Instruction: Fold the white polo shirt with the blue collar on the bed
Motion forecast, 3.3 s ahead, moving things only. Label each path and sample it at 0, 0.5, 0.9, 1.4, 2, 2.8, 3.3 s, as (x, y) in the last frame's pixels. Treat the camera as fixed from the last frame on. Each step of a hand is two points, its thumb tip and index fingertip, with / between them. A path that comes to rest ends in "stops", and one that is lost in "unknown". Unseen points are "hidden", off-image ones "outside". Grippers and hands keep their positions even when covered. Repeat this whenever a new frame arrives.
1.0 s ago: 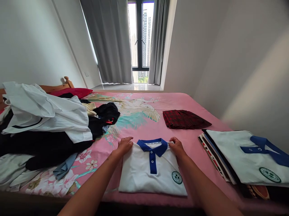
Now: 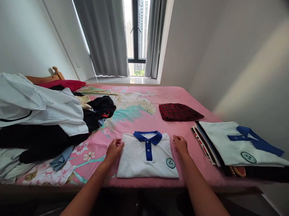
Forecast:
left hand: (124, 143)/(122, 141) (122, 164)/(120, 165) (122, 163)/(120, 165) (122, 156)/(121, 162) (128, 152)/(131, 147) (140, 147)/(139, 149) (142, 146)/(138, 145)
right hand: (174, 136)/(174, 139) (173, 162)/(176, 169) (173, 162)/(173, 169) (173, 154)/(174, 162) (167, 146)/(167, 143) (147, 140)/(145, 139) (143, 140)/(144, 143)

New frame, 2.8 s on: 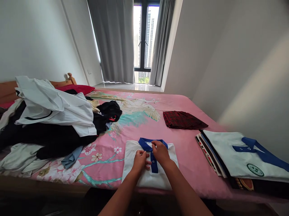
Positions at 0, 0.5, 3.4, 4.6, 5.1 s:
white polo shirt with blue collar: (152, 166) (150, 165) hidden (148, 149) (148, 150)

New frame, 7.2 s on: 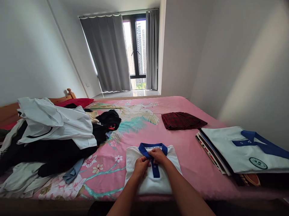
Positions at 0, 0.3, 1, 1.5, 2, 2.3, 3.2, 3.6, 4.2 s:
left hand: (149, 161)/(150, 161) (149, 161)/(149, 162) (141, 170)/(142, 161) (143, 172)/(141, 160) (144, 165)/(141, 154) (147, 180)/(146, 166) (131, 170)/(130, 168) (136, 164)/(133, 161) (140, 164)/(140, 167)
right hand: (149, 151)/(149, 156) (149, 151)/(149, 155) (169, 145)/(168, 141) (170, 144)/(170, 146) (174, 143)/(174, 143) (157, 174)/(157, 167) (177, 172)/(178, 172) (172, 166)/(170, 161) (182, 168)/(175, 160)

